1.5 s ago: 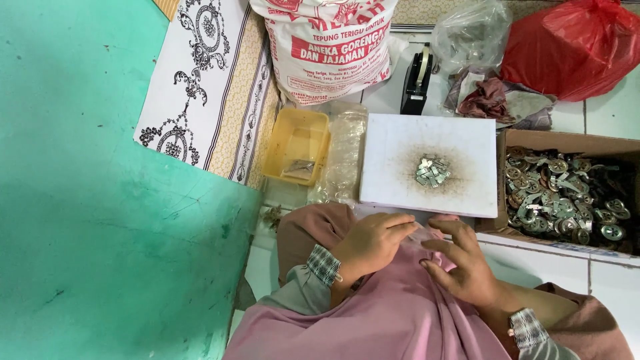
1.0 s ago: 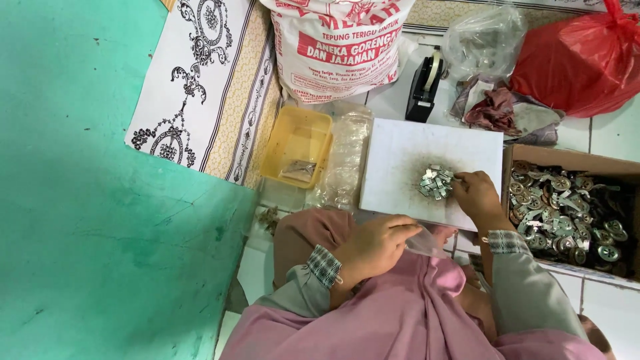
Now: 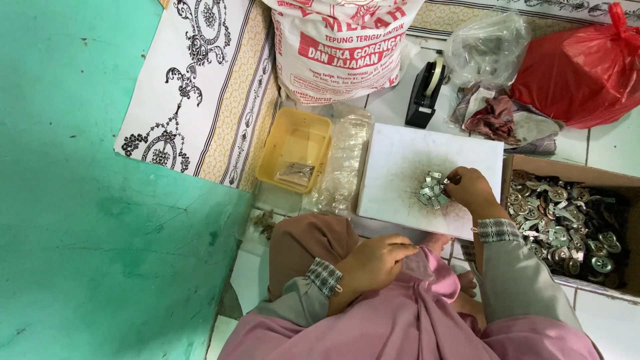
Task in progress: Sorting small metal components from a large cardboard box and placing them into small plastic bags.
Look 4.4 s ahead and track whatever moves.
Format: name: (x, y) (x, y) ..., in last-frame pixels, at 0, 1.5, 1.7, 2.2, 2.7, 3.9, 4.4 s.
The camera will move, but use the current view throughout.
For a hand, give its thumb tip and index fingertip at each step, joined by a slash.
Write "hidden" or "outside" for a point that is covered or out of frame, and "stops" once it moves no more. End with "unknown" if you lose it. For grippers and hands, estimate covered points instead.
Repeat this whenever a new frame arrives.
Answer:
small clear plastic bag: (418, 264) (414, 254) (418, 262) (408, 263) (405, 262) stops
left hand: (403, 254)/(416, 250) (405, 251)/(415, 241) (404, 250)/(415, 240) (395, 252)/(406, 244) stops
right hand: (447, 187)/(448, 180) (417, 258)/(422, 255) (426, 250)/(431, 247) (451, 191)/(455, 184) (445, 192)/(447, 184) (457, 196)/(457, 192) (414, 261)/(409, 255)

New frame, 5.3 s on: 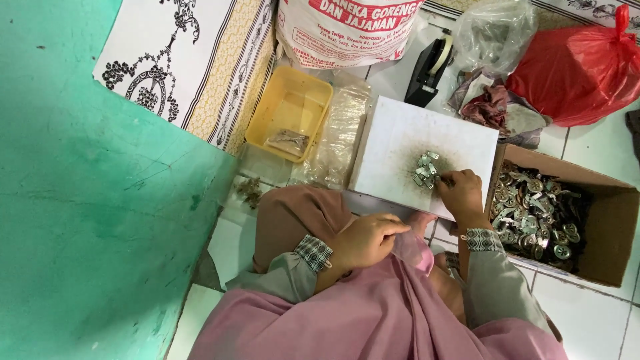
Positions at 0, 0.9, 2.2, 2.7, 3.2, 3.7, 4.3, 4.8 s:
small clear plastic bag: (408, 245) (407, 247) (397, 244) (400, 240) (398, 243) (396, 246) (394, 244) (395, 238)
left hand: (394, 234)/(407, 228) (392, 237)/(405, 232) (384, 232)/(397, 224) (386, 229)/(400, 222) (392, 236)/(404, 229) (382, 234)/(396, 226) (379, 233)/(393, 226) (383, 228)/(395, 219)
right hand: (440, 183)/(444, 177) (453, 189)/(456, 180) (439, 182)/(447, 178) (437, 185)/(441, 181) (396, 241)/(400, 231) (427, 184)/(434, 177) (428, 191)/(432, 190) (401, 231)/(405, 224)

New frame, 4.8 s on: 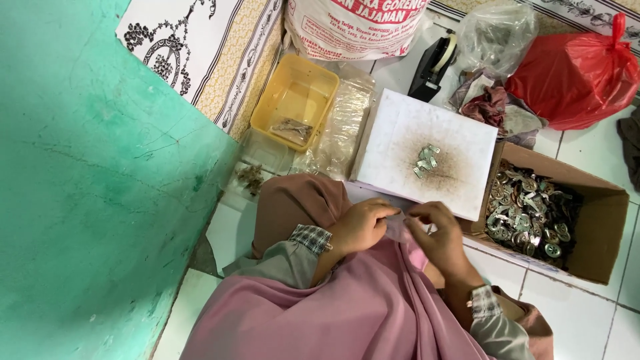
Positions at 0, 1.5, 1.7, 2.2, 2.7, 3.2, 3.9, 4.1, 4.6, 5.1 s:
small clear plastic bag: (398, 227) (397, 229) (398, 231) (407, 235) (400, 229) (400, 231) (440, 248) (432, 226) (437, 201) (456, 198)
left hand: (386, 217)/(398, 208) (383, 218)/(397, 212) (386, 221)/(399, 215) (393, 227)/(406, 222) (383, 219)/(399, 215) (384, 223)/(401, 218) (409, 240)/(438, 230) (414, 209)/(436, 202) (422, 190)/(443, 181) (432, 184)/(461, 175)
right hand: (403, 221)/(408, 214) (436, 184)/(434, 180) (414, 226)/(410, 223) (437, 202)/(434, 198) (437, 166)/(445, 162) (436, 170)/(437, 169) (432, 175)/(440, 168) (435, 171)/(440, 168) (450, 198)/(455, 191) (438, 174)/(438, 169)

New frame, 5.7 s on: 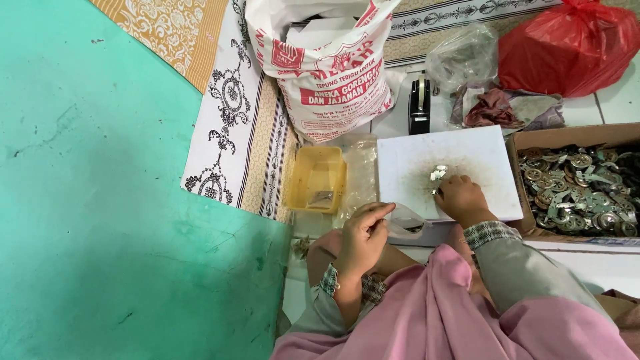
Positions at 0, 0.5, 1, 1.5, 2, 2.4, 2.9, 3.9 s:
bunch of small flat metal pieces: (438, 174) (438, 174) (438, 174) (438, 174) (438, 174) (438, 174) (439, 175) (420, 172)
left hand: (385, 223)/(394, 206) (383, 225)/(392, 210) (382, 225)/(391, 208) (382, 222)/(391, 206) (393, 213)/(405, 199) (389, 212)/(399, 198) (390, 215)/(399, 201) (401, 225)/(410, 211)
right hand: (435, 194)/(444, 192) (442, 192)/(443, 192) (437, 194)/(442, 189) (435, 174)/(434, 174) (412, 218)/(407, 211) (449, 170)/(450, 166) (442, 176)/(450, 169) (440, 182)/(439, 176)

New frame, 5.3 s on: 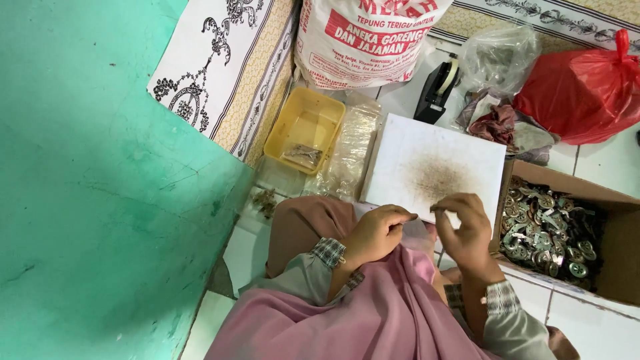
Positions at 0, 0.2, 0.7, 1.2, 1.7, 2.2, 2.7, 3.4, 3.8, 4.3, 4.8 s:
small clear plastic bag: (415, 234) (414, 237) (431, 256) (457, 284) (461, 275) (475, 158) (431, 179) (423, 178) (423, 177) (426, 174) (427, 180)
bunch of small flat metal pieces: hidden hidden (424, 262) hidden hidden hidden (447, 143) (435, 143) (436, 141) (440, 144) (440, 151)
left hand: (400, 225)/(414, 218) (404, 227)/(421, 219) (416, 252)/(425, 250) (440, 286)/(438, 280) (454, 264)/(458, 258) (455, 139)/(464, 140) (399, 206)/(403, 206) (420, 181)/(429, 159) (425, 195)/(430, 160) (417, 210)/(418, 177) (402, 212)/(412, 197)
right hand: (439, 209)/(436, 207) (428, 236)/(420, 231) (438, 265)/(443, 265) (477, 291)/(480, 288) (490, 265)/(492, 252) (502, 162)/(502, 156) (443, 226)/(448, 219) (423, 178)/(432, 160) (420, 179)/(433, 158) (422, 182)/(435, 162) (440, 227)/(435, 209)

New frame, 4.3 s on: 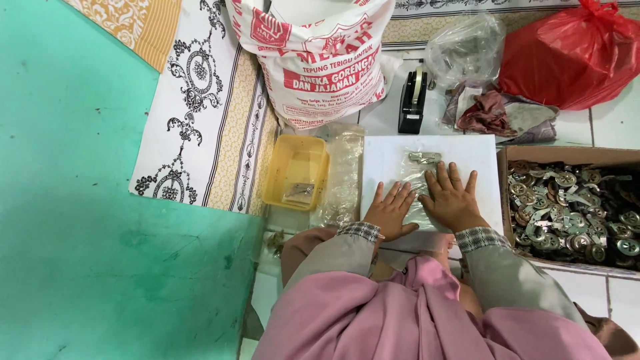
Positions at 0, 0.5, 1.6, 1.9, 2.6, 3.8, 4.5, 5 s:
small clear plastic bag: (420, 188) (422, 194) (422, 196) (422, 194) (419, 193) (418, 198) (415, 206) (413, 203)
bunch of small flat metal pieces: (424, 157) (425, 164) (425, 169) (423, 168) (420, 168) (418, 181) (415, 194) (414, 194)
left hand: (419, 227)/(413, 193) (406, 231)/(413, 213) (405, 223)/(401, 223) (399, 220)/(400, 201) (406, 229)/(404, 224) (409, 227)/(404, 223) (407, 228)/(404, 225) (405, 224)/(402, 221)
right hand: (419, 197)/(428, 174) (450, 238)/(437, 222) (438, 224)/(445, 227) (436, 223)/(443, 225) (436, 232)/(432, 219) (437, 219)/(442, 212) (431, 228)/(428, 224) (432, 219)/(434, 208)

